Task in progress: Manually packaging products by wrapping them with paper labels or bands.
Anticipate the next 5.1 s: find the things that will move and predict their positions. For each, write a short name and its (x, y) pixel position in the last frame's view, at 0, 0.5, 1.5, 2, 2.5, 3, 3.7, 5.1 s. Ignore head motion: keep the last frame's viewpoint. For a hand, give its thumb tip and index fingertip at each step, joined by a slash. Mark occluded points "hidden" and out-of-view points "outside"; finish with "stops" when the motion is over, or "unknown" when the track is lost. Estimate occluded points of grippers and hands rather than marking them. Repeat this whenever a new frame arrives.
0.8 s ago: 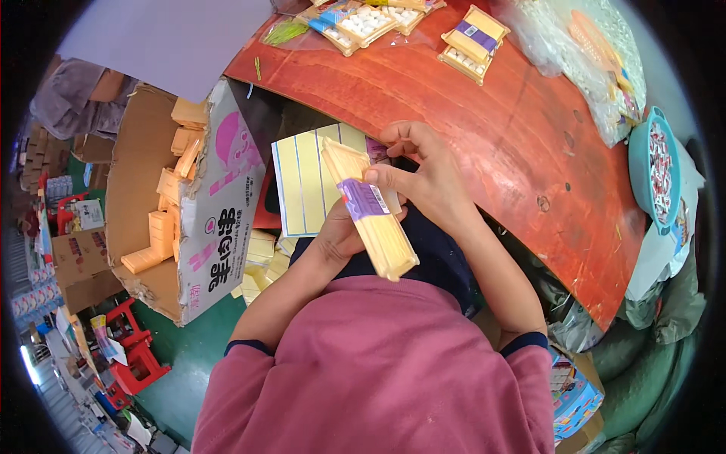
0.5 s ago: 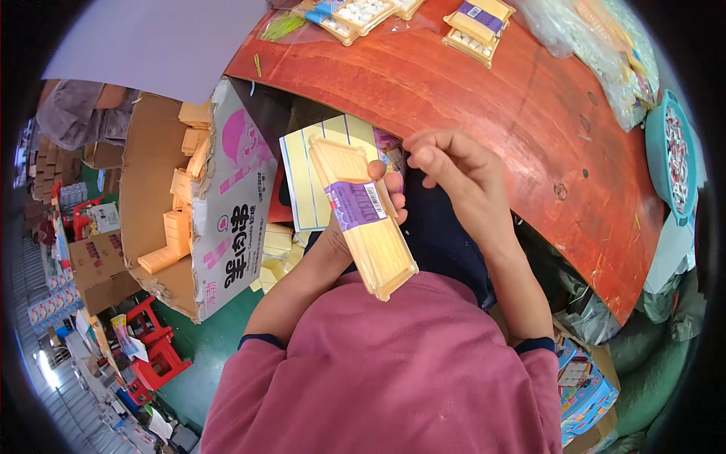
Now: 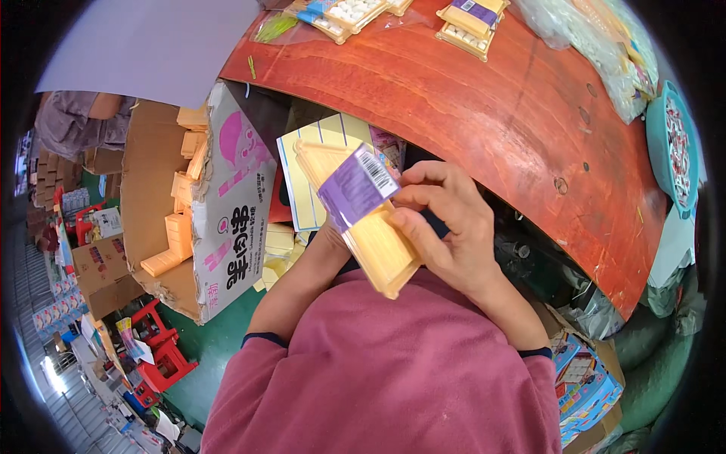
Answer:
yellow candy box with purple label: (358, 216) (357, 225) (380, 225) (375, 230) (370, 235) (380, 230) (421, 152) (423, 1)
left hand: (357, 186)/(374, 181) (352, 186)/(365, 175) (368, 188)/(380, 176) (344, 182)/(363, 189) (340, 179)/(364, 197) (353, 187)/(371, 196) (390, 145)/(397, 126) (342, 143)/(332, 130)
right hand: (403, 210)/(404, 191) (386, 212)/(387, 202) (404, 236)/(405, 218) (394, 207)/(404, 200) (379, 229)/(392, 221) (392, 201)/(412, 186) (444, 160)/(436, 155) outside/(429, 7)

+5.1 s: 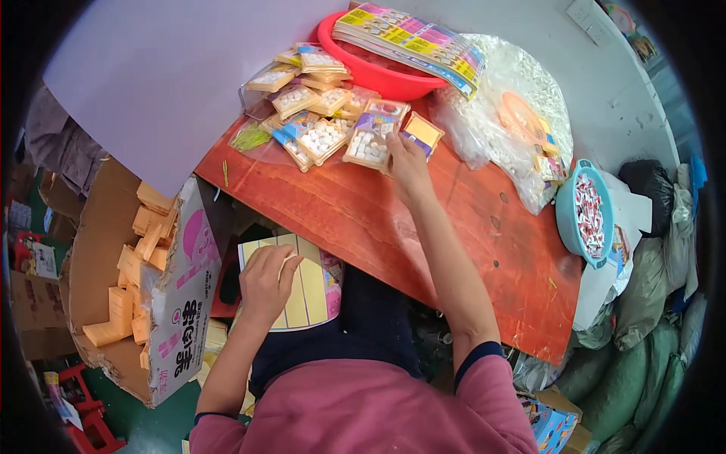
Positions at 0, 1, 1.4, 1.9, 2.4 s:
yellow candy box with purple label: (375, 135) (378, 157) stops
partly used sheet of sticker labels: (293, 284) (267, 325) (479, 145) (550, 67) (506, 43)
left hand: (297, 261)/(289, 248) (237, 286)/(232, 278) (267, 278)/(267, 260) (315, 290)/(318, 284) (316, 285)/(316, 285)
right hand: (390, 134)/(379, 140) (311, 294)/(304, 269) (496, 168)/(489, 157) (569, 80)/(579, 79) (532, 54)/(540, 51)

